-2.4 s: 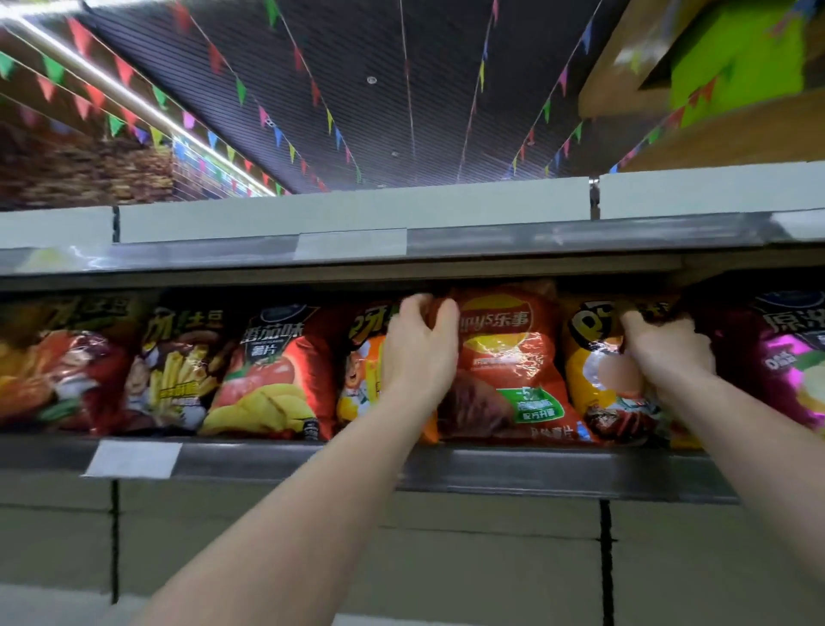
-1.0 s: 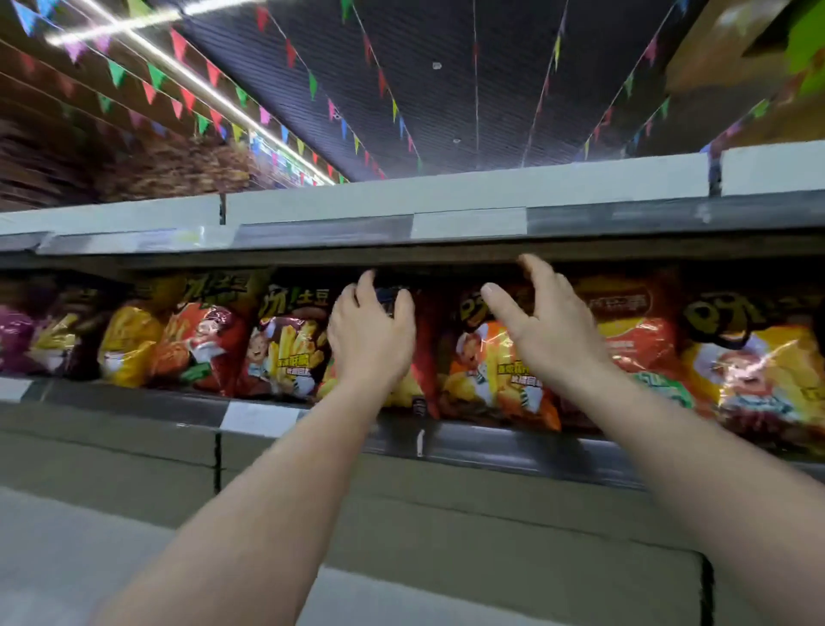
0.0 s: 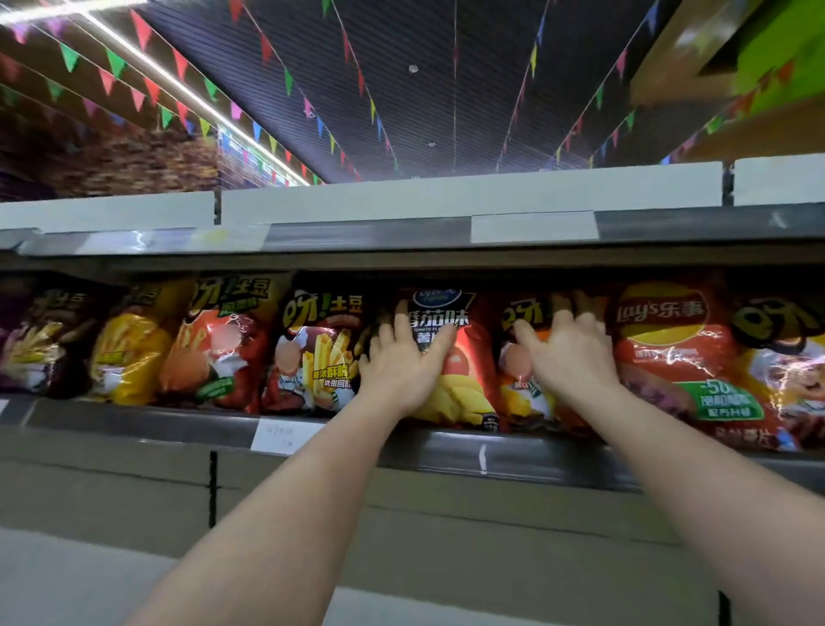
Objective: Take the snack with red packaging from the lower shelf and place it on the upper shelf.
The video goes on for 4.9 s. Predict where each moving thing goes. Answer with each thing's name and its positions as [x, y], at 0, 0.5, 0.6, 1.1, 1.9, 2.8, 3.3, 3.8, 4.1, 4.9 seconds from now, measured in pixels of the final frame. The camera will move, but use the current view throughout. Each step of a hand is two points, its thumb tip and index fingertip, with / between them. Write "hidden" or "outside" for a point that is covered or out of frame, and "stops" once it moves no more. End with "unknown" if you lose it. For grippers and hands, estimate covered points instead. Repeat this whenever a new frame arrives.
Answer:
dark brown potato stick bag: [316, 351] [316, 351] [316, 351] [330, 355] [319, 350] [305, 360] [300, 349] [297, 357] [290, 346] hidden
yellow potato stick bag: [133, 342] [133, 342] [133, 342] [133, 342] [133, 342] [181, 347] [186, 344] [156, 340] stops
left hand: [446, 321]/[398, 300] [288, 286]/[252, 284] [281, 288]/[252, 293] [324, 307]/[296, 324] [196, 280]/[188, 282] [155, 280]/[145, 302] [173, 277]/[145, 289] [256, 322]/[244, 308] [161, 279]/[164, 265] outside
right hand: [521, 320]/[550, 316] [425, 281]/[459, 269] [418, 282]/[456, 280] [430, 298]/[469, 310] [340, 298]/[377, 273] [261, 288]/[321, 318] [254, 301]/[322, 295] [275, 319]/[337, 312] [195, 297]/[221, 269] [56, 319]/[110, 308]

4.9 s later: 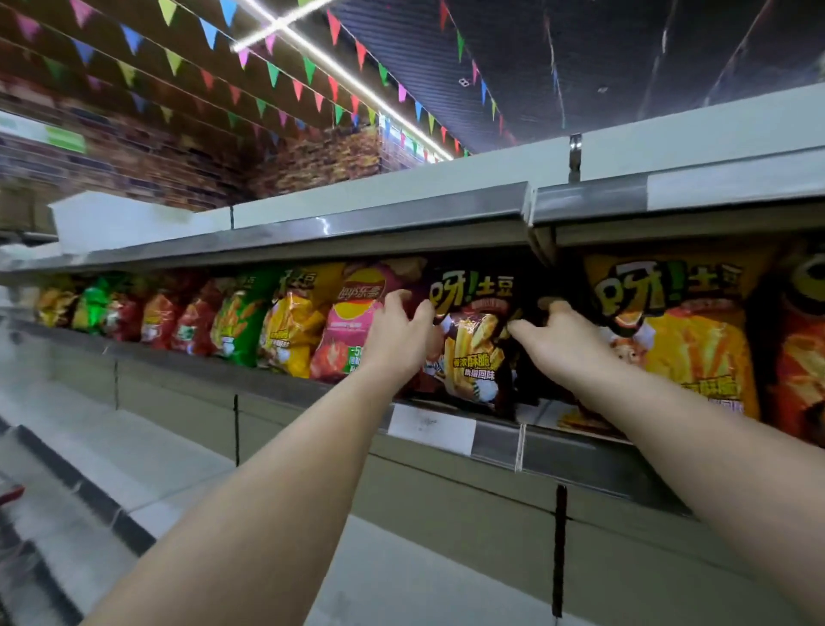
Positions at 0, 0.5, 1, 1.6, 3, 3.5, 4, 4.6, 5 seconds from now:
pink Lay's chip bag: [355, 323] [355, 323] [355, 323] [380, 331] [365, 332] [387, 331] stops
yellow potato stick bag: [294, 323] [294, 323] [294, 323] [294, 323] [302, 324] [311, 323] [313, 325] [282, 324] [276, 322]
left hand: [428, 298]/[409, 290] [437, 307]/[425, 307] [445, 309]/[434, 301] [342, 288]/[362, 312] [279, 281]/[277, 285] [295, 283]/[316, 310] [307, 283]/[303, 288] [231, 273]/[234, 261] [239, 283]/[250, 294]
right hand: [508, 313]/[537, 297] [486, 300]/[502, 316] [494, 304]/[517, 317] [505, 266]/[529, 305] [358, 274]/[409, 269] [378, 281]/[433, 300] [377, 287]/[424, 294] [276, 283]/[305, 251] [266, 281]/[300, 260]

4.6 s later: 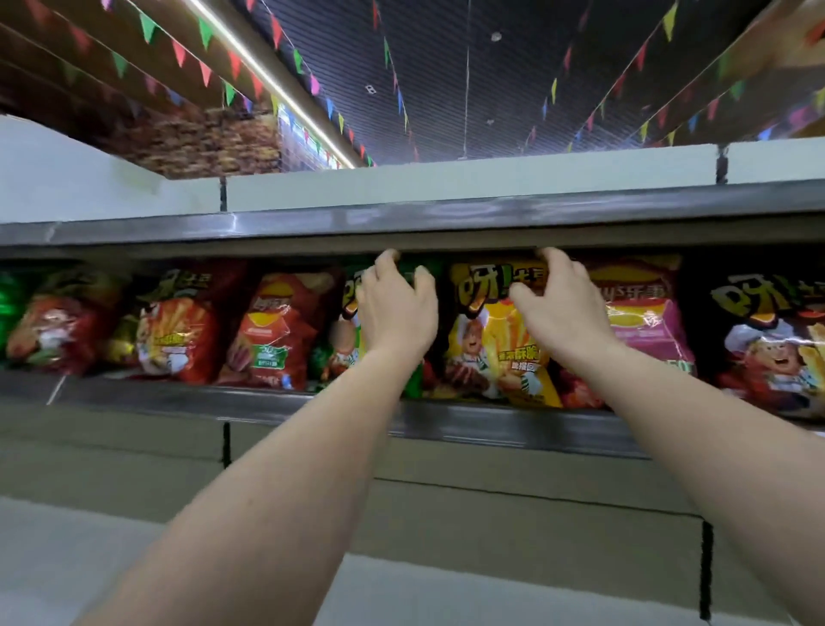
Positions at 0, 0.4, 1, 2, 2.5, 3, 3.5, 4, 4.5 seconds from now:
yellow potato stick bag: [500, 336] [477, 334] [481, 334] [488, 333] stops
green potato stick bag: [367, 329] [384, 331] [387, 331] [376, 330] [376, 330] [376, 330] [376, 330] [376, 330] [360, 331]
red potato stick bag: [181, 325] [181, 325] [181, 325] [181, 325] [200, 328] [208, 328] [211, 327] [198, 323] [180, 320]
left hand: [415, 263]/[389, 248] [364, 280]/[343, 296] [377, 294]/[367, 327] [219, 284]/[210, 277] [172, 281]/[178, 301] [194, 287]/[213, 316] [194, 283]/[196, 296] [219, 307]/[191, 305] [215, 294]/[194, 275]
right hand: [515, 278]/[540, 237] [468, 277]/[513, 249] [434, 291]/[503, 284] [305, 293]/[331, 252] [278, 288]/[326, 296] [292, 297]/[309, 317] [283, 295]/[321, 312] [272, 306]/[317, 318] [349, 278]/[402, 254]

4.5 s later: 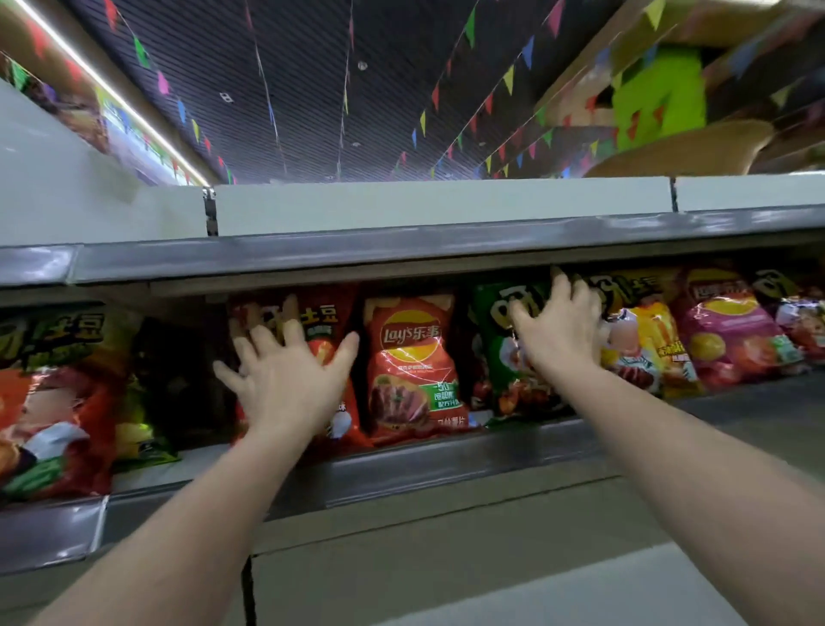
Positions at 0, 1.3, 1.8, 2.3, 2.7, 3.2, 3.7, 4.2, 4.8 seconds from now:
red potato stick bag: [303, 372] [282, 383] [304, 380] [306, 379] [317, 377] [317, 377] [317, 377] [317, 377] hidden
red-orange kimchi potato stick bag: [52, 400] [52, 400] [52, 400] [52, 400] [52, 400] [51, 407] [92, 402] [96, 403] [9, 410]
left hand: [347, 332]/[282, 311] [393, 320]/[350, 296] [257, 303]/[296, 350] [224, 328]/[219, 348] [86, 401]/[97, 402] outside outside outside outside
right hand: [516, 297]/[560, 268] [450, 317]/[473, 275] [355, 331]/[387, 286] [298, 354]/[318, 291] [144, 417]/[146, 364] [117, 350]/[162, 354] [135, 328]/[132, 367] [133, 321]/[152, 364] [71, 361]/[114, 341]

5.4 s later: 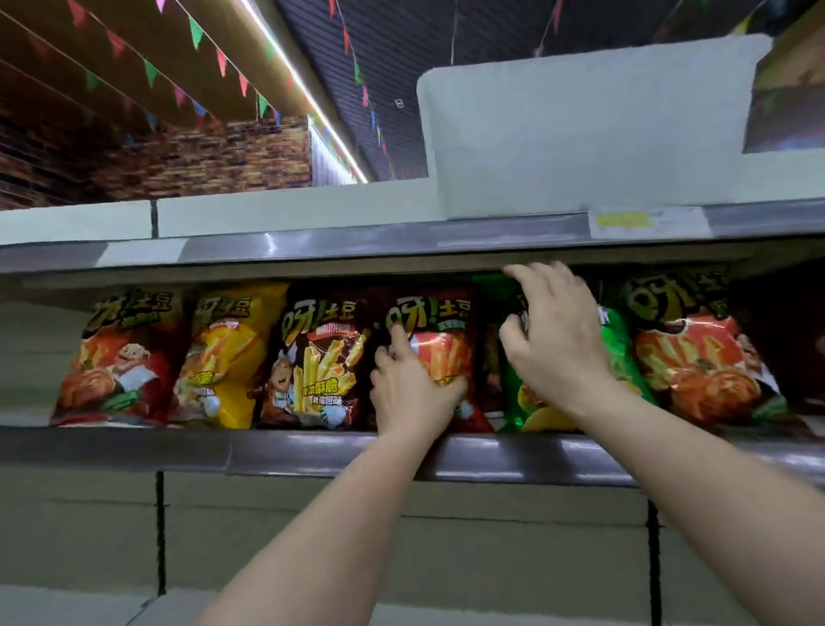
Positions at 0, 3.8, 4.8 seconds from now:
red-orange kimchi potato stick bag: [120, 359] [105, 360] [165, 361]
left hand: [462, 372]/[390, 319] [140, 303]/[171, 333] [121, 306]/[143, 347]
right hand: [511, 314]/[509, 276] [69, 352]/[134, 293] [246, 311]/[307, 285]

